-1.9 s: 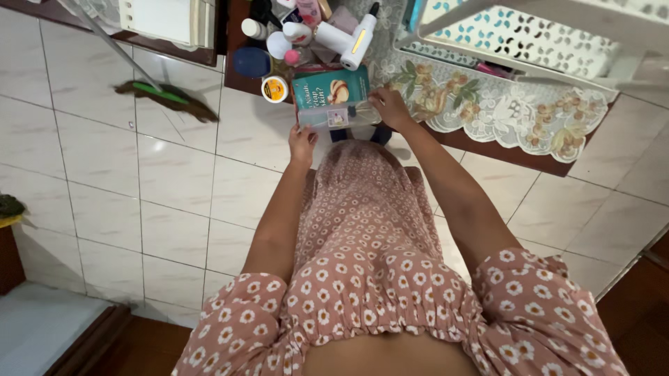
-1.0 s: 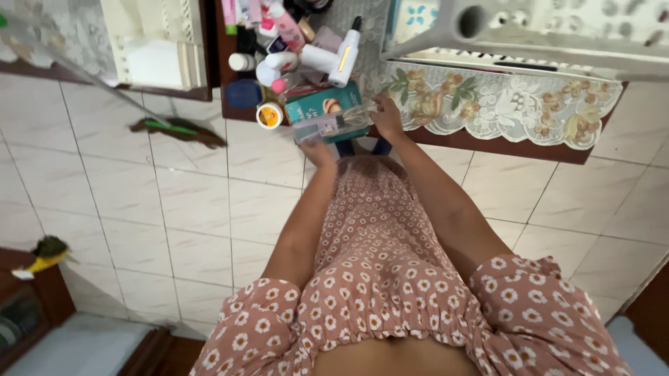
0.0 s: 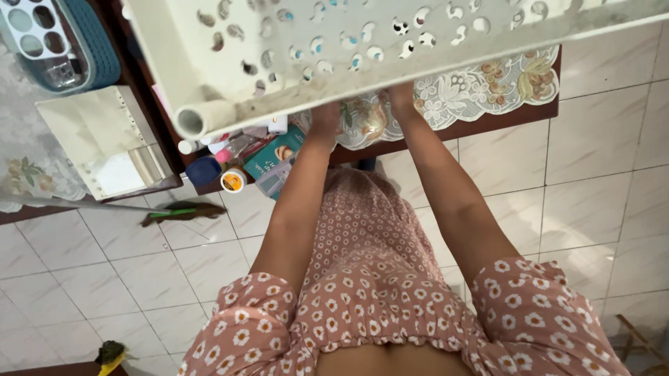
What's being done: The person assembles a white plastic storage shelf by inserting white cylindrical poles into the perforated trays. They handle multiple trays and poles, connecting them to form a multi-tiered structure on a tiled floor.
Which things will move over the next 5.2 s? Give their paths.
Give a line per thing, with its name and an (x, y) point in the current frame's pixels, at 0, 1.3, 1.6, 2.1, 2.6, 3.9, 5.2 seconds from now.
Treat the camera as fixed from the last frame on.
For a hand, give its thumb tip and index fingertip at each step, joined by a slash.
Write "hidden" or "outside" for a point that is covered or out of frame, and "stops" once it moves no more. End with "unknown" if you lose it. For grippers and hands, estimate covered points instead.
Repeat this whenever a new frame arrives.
blue plastic box with lid: hidden (363, 89) (365, 108) (368, 185) (316, 227) (150, 208) (138, 205)
left hand: (326, 78)/(331, 75) (326, 88)/(325, 85) (340, 138)/(334, 130) (338, 193)/(334, 187) (301, 232)/(298, 224) (178, 221)/(179, 223) (221, 207)/(225, 204)
right hand: (387, 69)/(386, 68) (399, 74)/(398, 71) (411, 118)/(413, 117) (425, 172)/(425, 170) (381, 185)/(383, 181) (201, 168)/(207, 166) (212, 185)/(217, 180)

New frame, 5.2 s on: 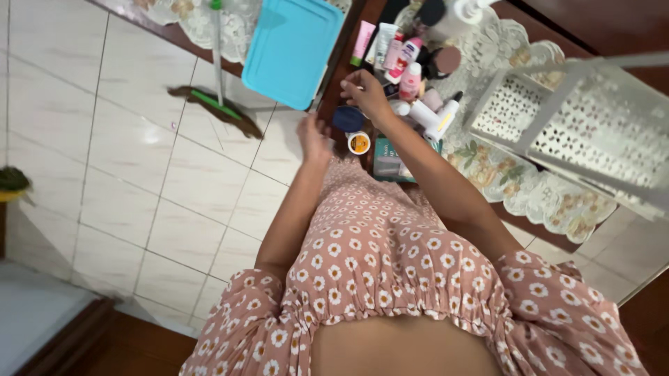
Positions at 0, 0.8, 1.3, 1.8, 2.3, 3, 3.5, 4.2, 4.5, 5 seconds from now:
black fabric bundle: (546, 139) (546, 139) (546, 139) hidden hidden (544, 136) (512, 181) (486, 190) (448, 180) (399, 151)
left hand: (312, 112)/(312, 113) (452, 167)/(451, 164) (507, 171)/(506, 169) (496, 151)/(494, 150) (501, 137)/(500, 137) (509, 128)/(500, 117) (475, 163)/(477, 162) (479, 194)/(468, 171) (439, 186)/(430, 166) (392, 152)/(378, 140)
right hand: (344, 83)/(347, 82) (497, 179)/(497, 177) (544, 191)/(545, 188) (535, 150)/(550, 144) (537, 108)/(544, 100) (523, 137)/(529, 129) (502, 188)/(510, 167) (465, 182)/(469, 168) (436, 173)/(436, 158) (399, 145)/(397, 138)

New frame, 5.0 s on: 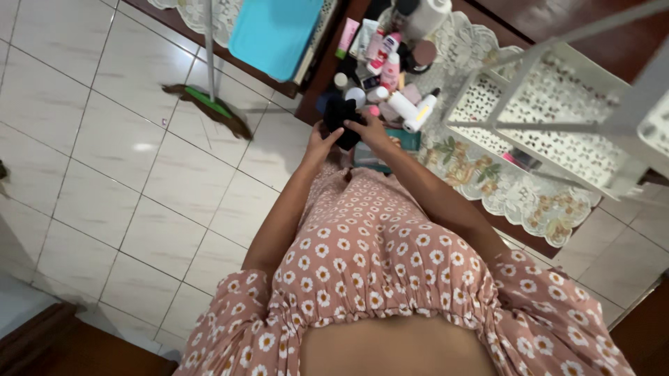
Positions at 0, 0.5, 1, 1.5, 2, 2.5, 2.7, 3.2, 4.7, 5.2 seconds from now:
black fabric bundle: (342, 122) (346, 35) outside outside stops
clear pouch with pink and black contents: (521, 160) (521, 160) (521, 160) (521, 160) (521, 160) (521, 160) (521, 160) (521, 160) (443, 149) (457, 168)
left hand: (342, 130)/(331, 120) (318, 104)/(320, 95) (292, 55)/(292, 46) (315, 64)/(316, 59) (357, 127)/(358, 126) (391, 159)/(391, 158) (403, 163)/(404, 163) (417, 166)/(416, 167) (427, 138)/(424, 135) (416, 170)/(413, 161)
right hand: (348, 122)/(349, 117) (356, 45)/(364, 40) outside (326, 46)/(324, 45) (374, 124)/(373, 122) (415, 171)/(414, 170) (438, 185)/(438, 183) (465, 204)/(465, 201) (434, 141)/(451, 141) (431, 196)/(450, 187)

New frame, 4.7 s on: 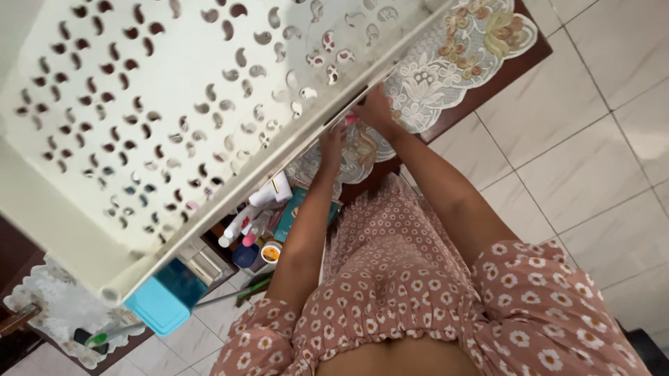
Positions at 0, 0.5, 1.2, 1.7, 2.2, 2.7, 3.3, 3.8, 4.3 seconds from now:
clear pouch with pink and black contents: (355, 113) (368, 122) (378, 176) (370, 186) (387, 177) (376, 182) (360, 177) (324, 181) (324, 181)
left hand: (339, 119)/(339, 115) (353, 163)/(349, 152) (361, 202)/(360, 193) (350, 220)/(345, 210) (363, 216)/(355, 210) (363, 216)/(352, 207) (358, 210)/(357, 202) (392, 184)/(390, 175) (406, 139)/(387, 129)
right hand: (352, 106)/(365, 85) (395, 160)/(403, 130) (432, 193)/(410, 161) (420, 200)/(399, 177) (421, 171)/(397, 154) (405, 170)/(382, 159) (402, 181)/(394, 169) (468, 152)/(463, 143) (556, 116)/(550, 107)

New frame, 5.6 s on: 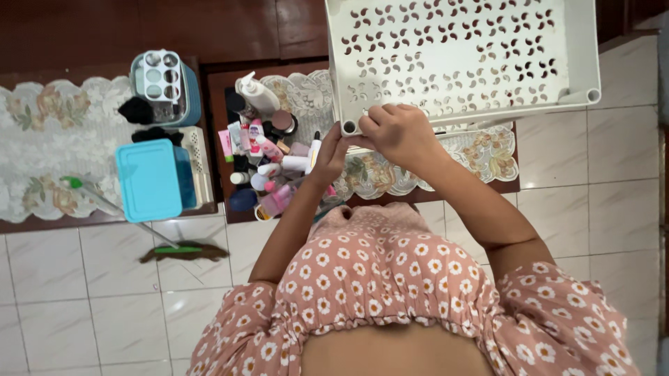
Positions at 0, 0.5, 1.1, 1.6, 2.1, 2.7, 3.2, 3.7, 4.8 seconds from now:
white perforated shelf tray: (460, 50) (465, 54) (462, 48) (454, 57) (467, 81) (471, 83) (476, 80) (471, 58) (436, 86)
left hand: (347, 136)/(358, 124) (353, 138)/(359, 127) (349, 139)/(359, 128) (320, 61)/(311, 41) (350, 57)/(344, 32) (349, 50)/(348, 41) (348, 44)/(342, 39) (317, 43)/(311, 6) (597, 139)/(607, 109)
right hand: (354, 140)/(376, 130) (358, 143)/(380, 134) (354, 140)/(376, 132) (354, 46)/(363, 26) (350, 37)/(348, 13) (345, 42)/(349, 20) (346, 39)/(350, 15) (386, 51)/(387, 7) (540, 133)/(540, 114)

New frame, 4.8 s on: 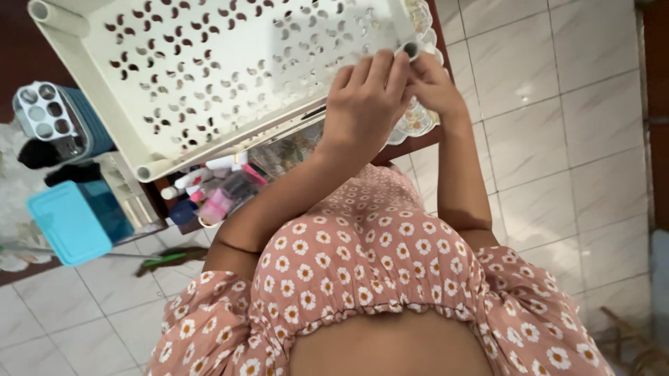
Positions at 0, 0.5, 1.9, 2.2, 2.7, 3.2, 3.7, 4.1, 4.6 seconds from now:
white perforated shelf tray: (230, 63) (266, 57) (263, 71) (261, 71) (269, 79) (265, 90) (286, 97) (296, 102) (290, 105)
left hand: (407, 91)/(400, 54) (419, 84)/(435, 53) (415, 82)/(422, 68) (425, 85)/(429, 78) (428, 83)/(434, 79) (428, 94)/(430, 89) (444, 67)/(446, 69) (442, 88)/(453, 74) (458, 98)/(444, 48)
right hand: (403, 79)/(398, 56) (387, 87)/(391, 80) (380, 83)/(383, 68) (385, 88)/(383, 77) (394, 83)/(394, 82) (406, 77)/(404, 72) (395, 87)/(404, 73) (388, 96)/(401, 77) (414, 53)/(410, 19)

